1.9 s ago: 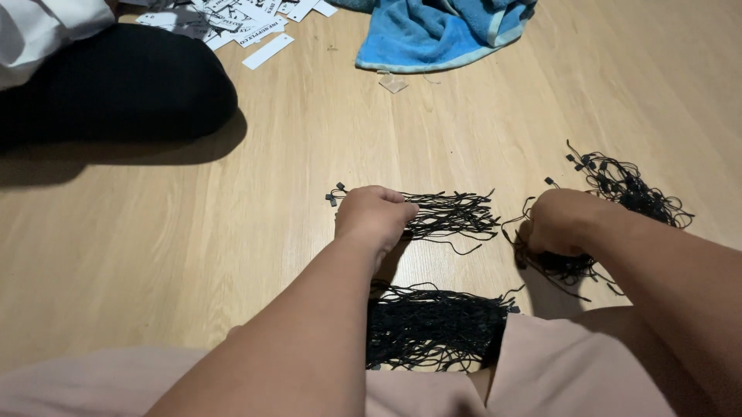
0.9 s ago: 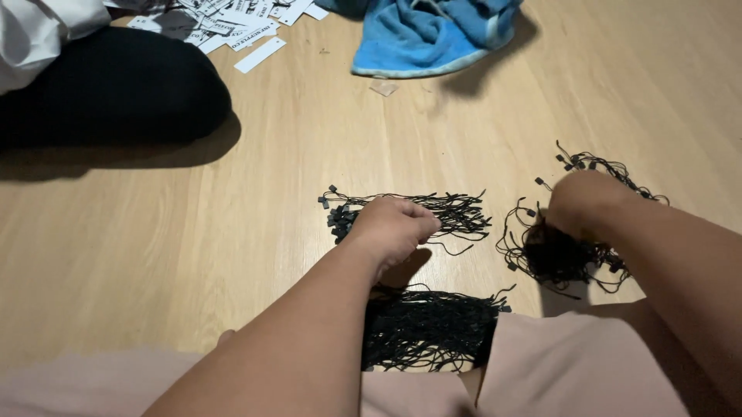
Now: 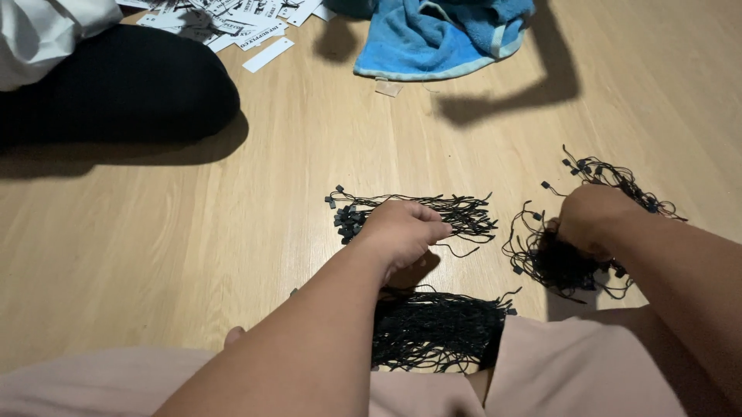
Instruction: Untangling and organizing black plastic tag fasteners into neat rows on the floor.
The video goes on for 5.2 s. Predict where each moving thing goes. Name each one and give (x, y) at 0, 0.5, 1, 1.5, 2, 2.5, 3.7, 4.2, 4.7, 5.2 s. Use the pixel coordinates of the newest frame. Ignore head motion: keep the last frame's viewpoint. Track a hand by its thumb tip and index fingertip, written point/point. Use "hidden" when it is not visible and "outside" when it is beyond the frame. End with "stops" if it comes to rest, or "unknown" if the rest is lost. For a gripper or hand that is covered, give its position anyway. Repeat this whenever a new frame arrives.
tangled pile of black tag fasteners: (580, 255) (580, 255) (580, 255) (580, 255) (580, 255) (580, 255) (589, 223) (572, 221) (565, 223) (602, 189)
black string tag fastener: hidden hidden (562, 169) (479, 233) (459, 211) (446, 191) hidden hidden hidden hidden
black string tag fastener: hidden hidden hidden hidden hidden hidden hidden (558, 145) (531, 160) (540, 153)
left hand: (445, 233)/(443, 233) (447, 234)/(445, 233) (448, 231)/(446, 231) (468, 229)/(460, 219) (451, 206)/(452, 214) (378, 190)/(380, 186) (380, 205)/(371, 203) (400, 204)/(402, 211) (414, 207)/(418, 210) (419, 208)/(420, 211)
right hand: (563, 228)/(585, 242) (553, 226)/(568, 232) (563, 132)/(555, 141) (469, 231)/(470, 233) (460, 223)/(467, 218) (515, 202)/(516, 206) (552, 235)/(563, 241) (573, 136)/(573, 140) (549, 143)/(557, 161) (563, 131)/(570, 134)

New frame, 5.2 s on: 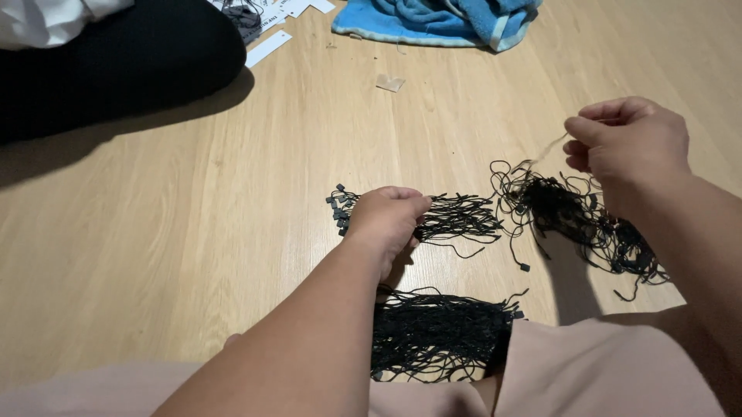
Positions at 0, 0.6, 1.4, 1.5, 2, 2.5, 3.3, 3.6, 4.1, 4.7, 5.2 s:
tangled pile of black tag fasteners: (583, 220) (583, 220) (583, 220) (583, 220) (589, 226) (599, 225) stops
black string tag fastener: (550, 146) (458, 201) (452, 207) (453, 208) (409, 184) (436, 181) (427, 197) hidden hidden hidden hidden
black string tag fastener: hidden hidden hidden hidden hidden hidden hidden hidden (536, 189) (532, 177) (471, 208)
left hand: (423, 204)/(424, 207) (467, 204)/(451, 188) (448, 217)/(453, 213) (421, 200)/(427, 199) (396, 193)/(402, 199) (432, 185)/(434, 185) (349, 221)/(352, 222) (372, 200)/(379, 200) (457, 227)/(457, 214) (464, 213)/(463, 192) (482, 223)/(476, 201)
right hand: (575, 122)/(582, 126) (458, 209)/(453, 204) (451, 212)/(448, 207) (478, 238)/(490, 235) (612, 196)/(585, 190) (450, 203)/(439, 187) (507, 208)/(510, 202) (544, 227)/(543, 230) (551, 182)/(541, 194) (531, 157)/(512, 155) (476, 215)/(469, 211)

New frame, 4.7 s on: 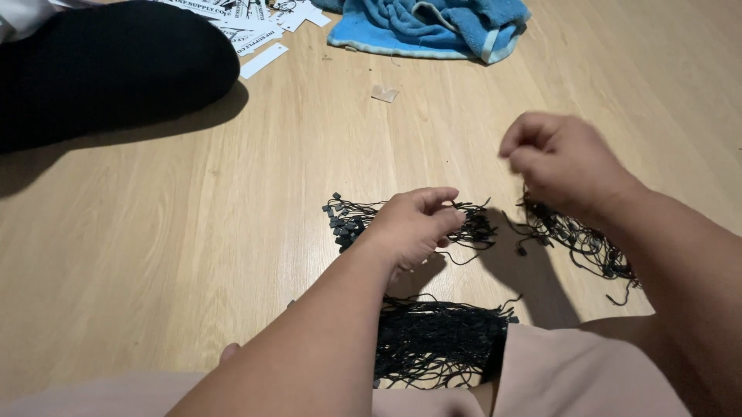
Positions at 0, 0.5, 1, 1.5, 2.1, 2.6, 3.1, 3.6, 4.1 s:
black string tag fastener: (522, 185) (463, 215) (468, 202) (522, 210) (481, 213) (482, 176) (475, 192) (459, 214) (449, 192)
left hand: (457, 220)/(455, 199) (474, 229)/(468, 207) (435, 213)/(443, 225) (481, 260)/(479, 260) (487, 213)/(492, 221) (477, 163)/(462, 160) (416, 203)/(425, 214) (481, 244)/(478, 226) (381, 204)/(385, 214)
right hand: (520, 165)/(502, 163) (468, 222)/(462, 217) (511, 206)/(500, 204) (576, 153)/(564, 162) (485, 215)/(454, 209) (489, 169)/(477, 179) (538, 158)/(533, 150) (471, 205)/(453, 197) (517, 179)/(511, 184)

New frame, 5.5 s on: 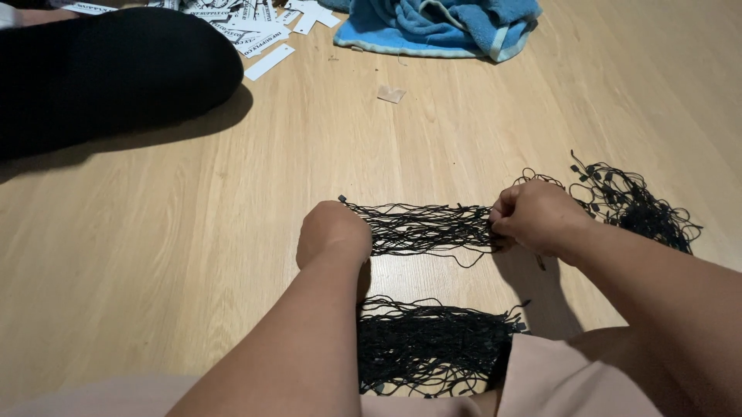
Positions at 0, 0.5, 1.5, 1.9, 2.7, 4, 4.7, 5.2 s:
black string tag fastener: hidden hidden hidden hidden (588, 175) (492, 191) (440, 203) (434, 219)
left hand: (338, 233)/(353, 235) (358, 222)/(368, 233) (420, 230)/(425, 238) (427, 234)/(425, 243) (430, 238)/(434, 246) (470, 235)/(471, 249) (356, 211)/(369, 220) (338, 218)/(358, 229)
right hand: (497, 228)/(499, 236) (541, 217)/(538, 213) (572, 213)/(579, 219) (595, 238)/(600, 255) (615, 159)/(596, 162) (533, 186)/(503, 178) (510, 195)/(503, 204) (495, 223)/(501, 233)

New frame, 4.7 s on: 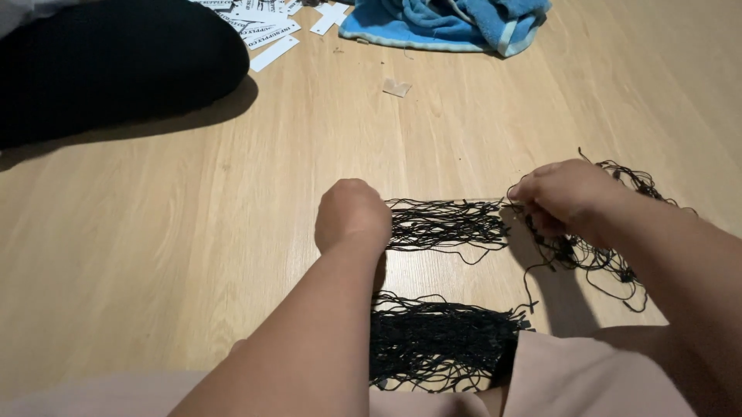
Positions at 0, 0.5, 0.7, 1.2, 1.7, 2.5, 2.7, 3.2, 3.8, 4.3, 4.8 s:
black string tag fastener: (446, 200) (440, 216) hidden hidden hidden hidden hidden hidden hidden hidden hidden
black string tag fastener: hidden hidden hidden hidden hidden (472, 222) (474, 220) (455, 203) (441, 221) hidden hidden
black string tag fastener: (526, 278) (526, 278) (526, 278) (526, 278) (526, 278) (526, 278) (526, 278) (526, 278) (526, 278) (526, 278) (505, 243)
left hand: (362, 207)/(374, 217) (343, 214)/(363, 226) (344, 216)/(360, 225) (389, 206)/(388, 200) (407, 207)/(405, 205) (473, 243)/(467, 250) (454, 231)/(455, 237) (376, 211)/(391, 216) (350, 221)/(363, 227) (362, 220)/(368, 221) (482, 244)/(477, 215)
right hand: (518, 194)/(510, 202) (501, 222)/(507, 232) (511, 218)/(508, 222) (528, 211)/(530, 216) (519, 225)/(511, 217) (485, 224)/(475, 224) (499, 230)/(491, 232) (526, 206)/(525, 209) (512, 233)/(512, 235) (540, 273)/(533, 262) (527, 262)/(524, 263)

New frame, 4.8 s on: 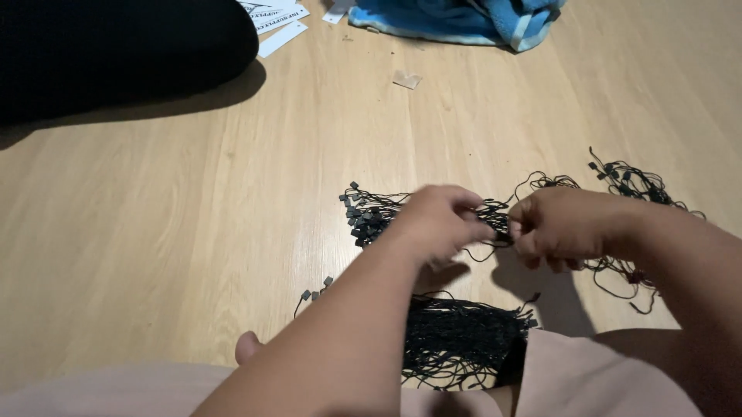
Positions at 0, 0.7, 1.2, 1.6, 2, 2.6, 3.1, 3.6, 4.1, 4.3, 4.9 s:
tangled pile of black tag fasteners: (626, 203) (626, 203) (626, 203) (626, 203) (626, 203) (626, 203) (599, 236) stops
black string tag fastener: (510, 237) (486, 223) (464, 195) (472, 182) (452, 186) (444, 202) hidden hidden hidden hidden hidden
black string tag fastener: hidden hidden hidden hidden hidden hidden hidden (591, 176) (515, 194) (504, 208) (460, 192)
left hand: (488, 237)/(483, 208) (446, 217)/(441, 204) (479, 217)/(466, 215) (426, 198)/(435, 203) (364, 205)/(373, 209) (349, 207)/(359, 215) (379, 191)/(387, 196) (416, 196)/(417, 207) (479, 208)/(475, 183) (483, 223)/(489, 212) (385, 195)/(397, 195)
right hand: (532, 258)/(529, 259) (520, 223)/(521, 240) (464, 194)/(467, 203) (522, 171)/(520, 176) (532, 179)/(531, 183) (523, 207)/(518, 214) (608, 209)/(613, 224) (608, 177)/(611, 188) (509, 190)/(497, 195) (497, 207)/(491, 214) (518, 202)/(515, 208)

